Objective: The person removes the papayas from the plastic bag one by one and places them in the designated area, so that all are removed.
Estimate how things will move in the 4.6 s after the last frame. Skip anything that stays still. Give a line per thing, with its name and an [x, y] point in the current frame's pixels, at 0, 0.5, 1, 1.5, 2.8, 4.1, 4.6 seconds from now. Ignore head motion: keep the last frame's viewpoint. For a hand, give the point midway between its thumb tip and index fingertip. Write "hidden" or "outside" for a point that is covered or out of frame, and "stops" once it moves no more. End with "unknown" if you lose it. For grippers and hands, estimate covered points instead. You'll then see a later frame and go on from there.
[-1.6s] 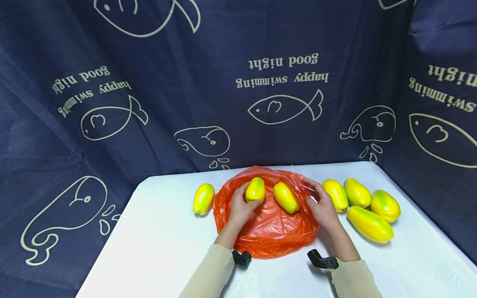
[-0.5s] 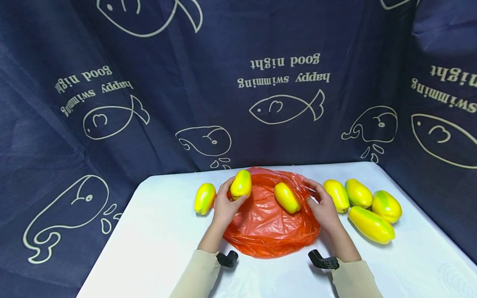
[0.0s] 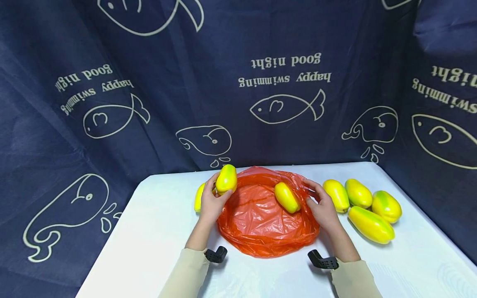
small yellow papaya: [227, 180] [212, 178] [197, 180] [185, 184] [186, 197] stops
left hand: [225, 182] [211, 181] [196, 182] [182, 187] [183, 200] [179, 195] [181, 188]

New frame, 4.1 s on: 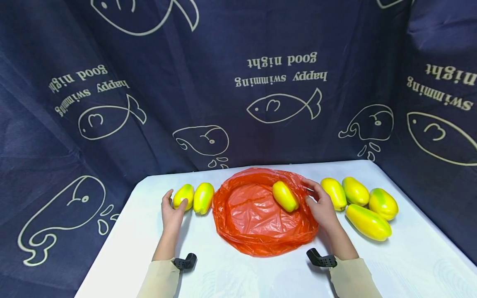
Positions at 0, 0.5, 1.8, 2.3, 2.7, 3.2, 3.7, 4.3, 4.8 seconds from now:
left hand: [177, 196] [178, 189] [233, 175] [252, 177] [263, 184] [275, 189] [283, 192] stops

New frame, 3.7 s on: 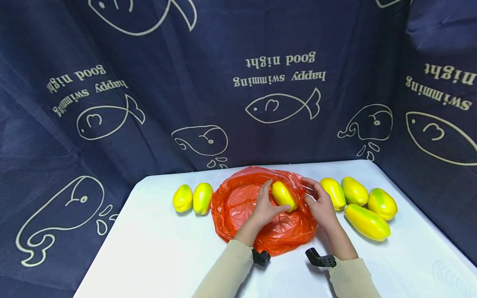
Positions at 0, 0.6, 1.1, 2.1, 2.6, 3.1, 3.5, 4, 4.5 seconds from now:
yellow papaya: [284, 196] [284, 196] [284, 196] [284, 197] [282, 196] [276, 193] [275, 192] [269, 195] [255, 198]
left hand: [282, 192] [284, 193] [283, 195] [284, 196] [280, 195] [276, 192] [274, 192] [269, 195] [253, 199]

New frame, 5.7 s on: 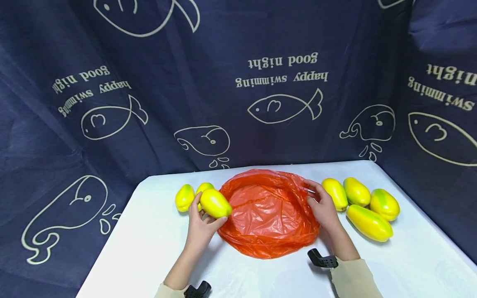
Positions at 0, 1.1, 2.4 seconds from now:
yellow papaya: [215, 204] [192, 214] [189, 220]
left hand: [213, 205] [189, 216] [187, 221]

